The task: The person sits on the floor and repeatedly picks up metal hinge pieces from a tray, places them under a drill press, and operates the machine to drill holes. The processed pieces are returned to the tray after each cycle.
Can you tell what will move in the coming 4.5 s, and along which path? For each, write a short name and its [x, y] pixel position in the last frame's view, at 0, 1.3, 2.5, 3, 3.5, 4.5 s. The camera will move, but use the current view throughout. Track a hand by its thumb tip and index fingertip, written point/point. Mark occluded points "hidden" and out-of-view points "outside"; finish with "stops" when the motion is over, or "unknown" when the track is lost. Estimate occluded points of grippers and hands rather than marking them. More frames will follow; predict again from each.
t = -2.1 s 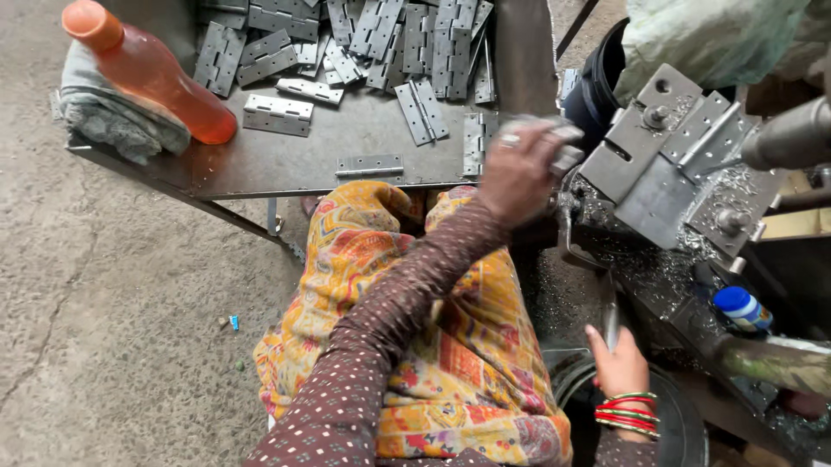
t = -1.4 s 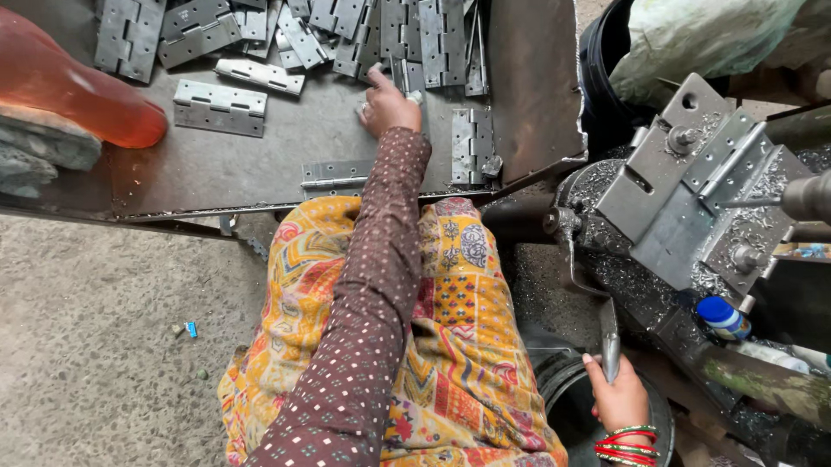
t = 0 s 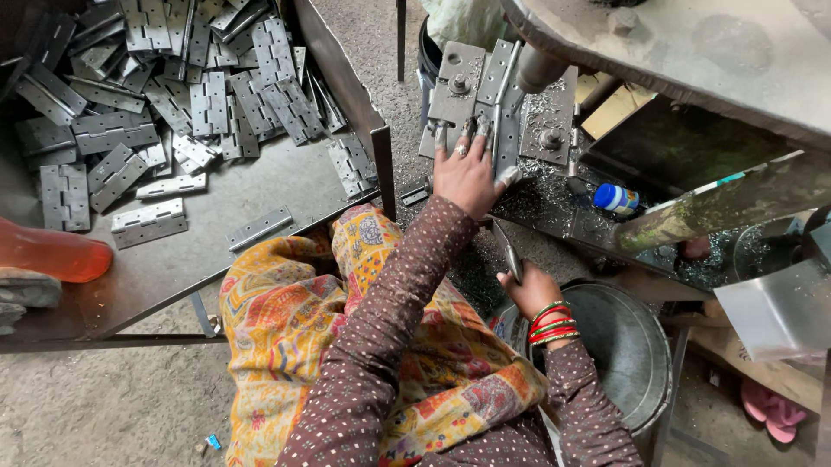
steel butt hinge: [496, 136] [500, 110] [509, 78] [509, 89] [520, 182] [506, 134]
left hand: [509, 176]/[482, 151] [491, 142]/[485, 134] [496, 112]/[496, 108] [493, 137]/[492, 137] [501, 184]/[505, 176] [499, 163]/[490, 148]
right hand: [502, 275]/[517, 273] [494, 277]/[510, 281] [497, 276]/[512, 282] [512, 267]/[529, 266] [523, 254]/[537, 249] [505, 272]/[528, 265]

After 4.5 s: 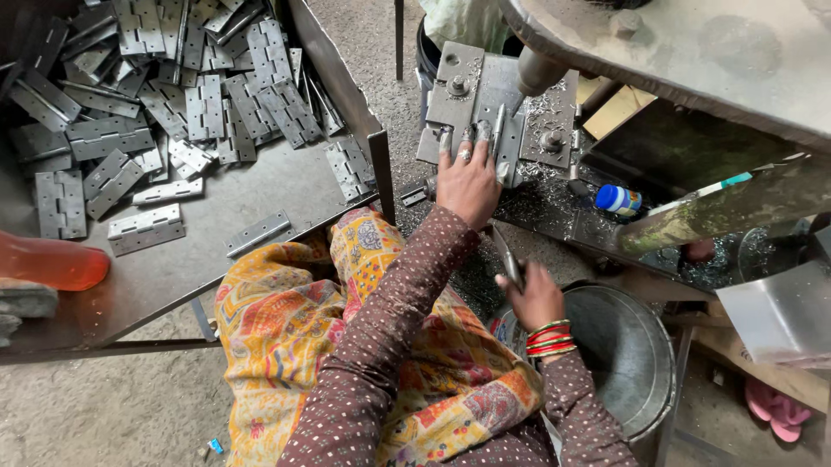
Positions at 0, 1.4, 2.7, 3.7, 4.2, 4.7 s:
steel butt hinge: [499, 140] [502, 97] [500, 72] stops
steel butt hinge: [258, 235] [258, 235] [258, 235] [297, 195] [312, 188] [371, 183]
left hand: [492, 170]/[483, 155] [492, 143]/[490, 130] [275, 221]/[269, 213] [287, 179]/[247, 158] [311, 178]/[294, 169] [353, 185]/[350, 166]
right hand: [501, 278]/[524, 270] [494, 283]/[509, 288] [503, 277]/[514, 280] [508, 272]/[518, 276] [503, 271]/[514, 275] [500, 274]/[522, 275]

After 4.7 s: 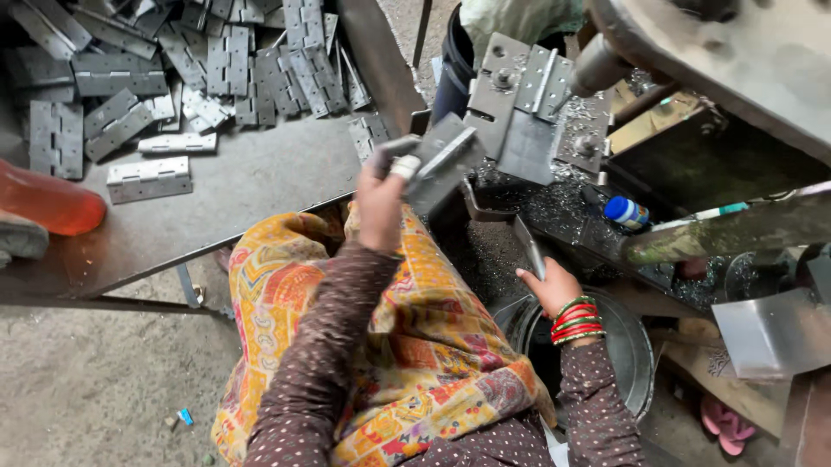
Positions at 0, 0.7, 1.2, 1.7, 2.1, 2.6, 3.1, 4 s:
steel butt hinge: [441, 161] [540, 147] [549, 138] [543, 121] [549, 106] [546, 108] [549, 113] [546, 122]
metal drill press lever: [531, 249] [528, 255] [509, 270] [506, 268] [522, 254] [514, 262] [503, 272] [526, 251]
left hand: [410, 163]/[410, 144] [515, 185]/[521, 164] [519, 180]/[519, 167] [518, 160]/[517, 146] [520, 152]/[523, 136] [521, 142]/[522, 135] [519, 155]/[521, 144] [519, 176]/[518, 177]
right hand: [520, 271]/[539, 276] [516, 275]/[535, 276] [497, 283]/[510, 286] [501, 280]/[514, 283] [513, 282]/[534, 287] [508, 278]/[524, 283] [498, 288]/[511, 292] [527, 268]/[545, 264]

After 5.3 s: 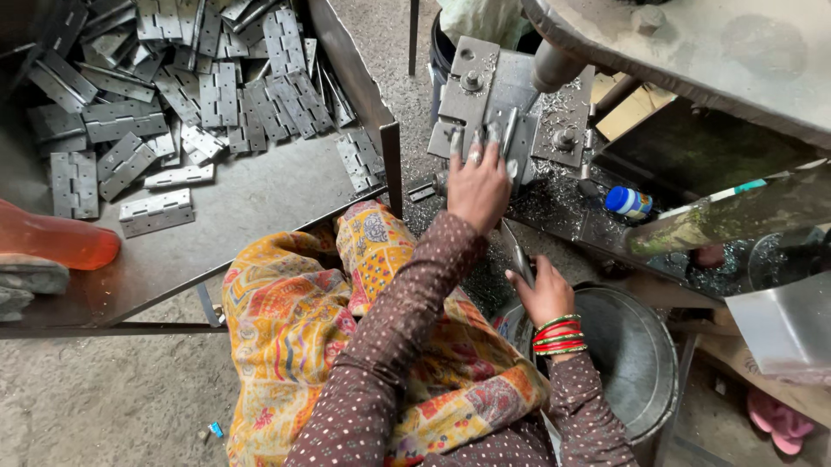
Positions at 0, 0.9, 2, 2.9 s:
steel butt hinge: [509, 140] [509, 119] [514, 92] [514, 97]
metal drill press lever: [515, 253] [503, 269] stops
left hand: [499, 174]/[494, 164] [498, 152]/[497, 133] [497, 139]/[498, 132] [385, 271]/[380, 237]
right hand: [511, 274]/[535, 264] [499, 280]/[514, 284] [502, 286]/[519, 288] [500, 285]/[519, 280]

